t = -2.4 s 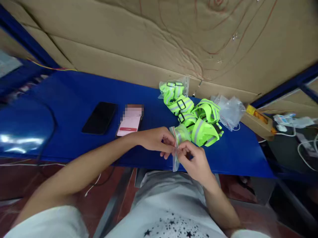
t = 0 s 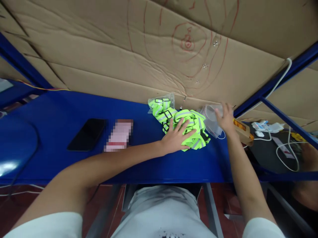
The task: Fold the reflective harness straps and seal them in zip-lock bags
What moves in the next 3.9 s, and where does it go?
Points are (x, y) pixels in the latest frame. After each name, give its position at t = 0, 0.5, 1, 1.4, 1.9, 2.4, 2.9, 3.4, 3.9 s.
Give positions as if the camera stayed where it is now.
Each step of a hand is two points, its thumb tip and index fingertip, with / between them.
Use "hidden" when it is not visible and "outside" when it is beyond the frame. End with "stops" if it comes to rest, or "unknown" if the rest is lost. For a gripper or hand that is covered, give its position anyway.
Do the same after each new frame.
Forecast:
neon reflective harness: (188, 123) (187, 125) (185, 121) (173, 127) stops
neon reflective harness: (160, 105) (162, 105) (146, 90) (163, 127) (158, 128) (159, 131) (169, 120) (185, 101) (175, 107)
clear zip-lock bag: (163, 102) (165, 101) (148, 88) (166, 124) (159, 132) (159, 132) (161, 122) (198, 84) hidden
loose heap of reflective straps: (191, 136) (189, 138) (195, 126) stops
left hand: (189, 148)/(196, 130) (163, 104)/(157, 97) (141, 89)/(136, 89) (156, 122)/(157, 118) (165, 148)/(160, 148) (155, 126)/(152, 129) (146, 120)/(141, 121) (159, 128)/(159, 129) (161, 131)/(161, 132)
right hand: (215, 110)/(219, 104) (206, 120)/(204, 111) (169, 139)/(166, 129) (179, 128)/(176, 127) (165, 144)/(164, 145) (169, 140)/(170, 144) (181, 113)/(182, 116) (206, 73)/(209, 76) unknown

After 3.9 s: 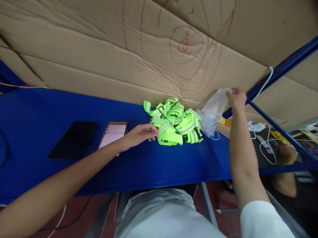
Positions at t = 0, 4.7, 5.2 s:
neon reflective harness: (167, 132) (173, 140) (164, 151)
left hand: (160, 134)/(159, 136) (164, 145)/(173, 133) (148, 142)/(154, 138)

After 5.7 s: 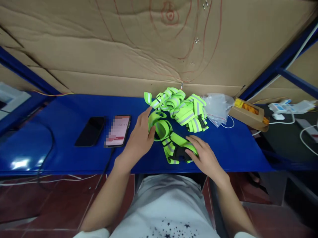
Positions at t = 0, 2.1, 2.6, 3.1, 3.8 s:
neon reflective harness: (170, 138) (162, 133) (165, 152) (169, 153) (173, 159)
right hand: (187, 151)/(186, 138) (304, 143)/(306, 155) (310, 133)/(305, 136) (246, 129)/(249, 125) (183, 154)/(178, 150)

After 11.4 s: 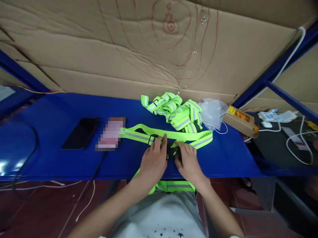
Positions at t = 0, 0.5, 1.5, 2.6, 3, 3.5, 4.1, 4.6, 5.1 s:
neon reflective harness: (169, 147) (169, 146) (171, 146) (165, 133) (159, 139) (162, 138) (163, 143) (169, 138) (169, 130)
left hand: (160, 155)/(167, 136) (158, 149)/(162, 131) (175, 127)/(177, 66) (176, 91)/(178, 89) (175, 98)/(177, 85) (182, 112)/(183, 102) (184, 120)/(186, 108) (187, 121)/(191, 120) (186, 134)/(192, 136)
right hand: (179, 155)/(176, 141) (177, 152)/(176, 134) (181, 118)/(180, 78) (176, 77)/(169, 79) (170, 90)/(176, 62) (182, 78)/(179, 86) (165, 113)/(162, 88) (168, 102)/(176, 107) (182, 90)/(178, 95)

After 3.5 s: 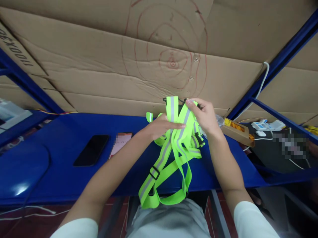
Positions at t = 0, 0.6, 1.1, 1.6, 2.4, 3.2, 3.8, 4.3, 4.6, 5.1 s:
neon reflective harness: (171, 149) (172, 153) (178, 149) (177, 141) (178, 133) (175, 133) (180, 131) (185, 116) (180, 120) (181, 129)
left hand: (187, 127)/(187, 118) (188, 133)/(188, 123) (192, 133)/(194, 133) (192, 144)/(197, 145) (184, 139)/(189, 137) (186, 133)/(189, 132) (185, 143)/(195, 138) (186, 131)/(185, 116) (185, 128)/(185, 113) (189, 137)/(188, 136)
right hand: (185, 102)/(182, 107) (173, 128)/(169, 109) (176, 119)/(181, 123) (186, 110)/(182, 114) (180, 109)/(180, 118) (172, 123)/(171, 118) (186, 104)/(182, 113) (191, 100)/(189, 98) (183, 106)/(181, 99) (184, 103)/(182, 110)

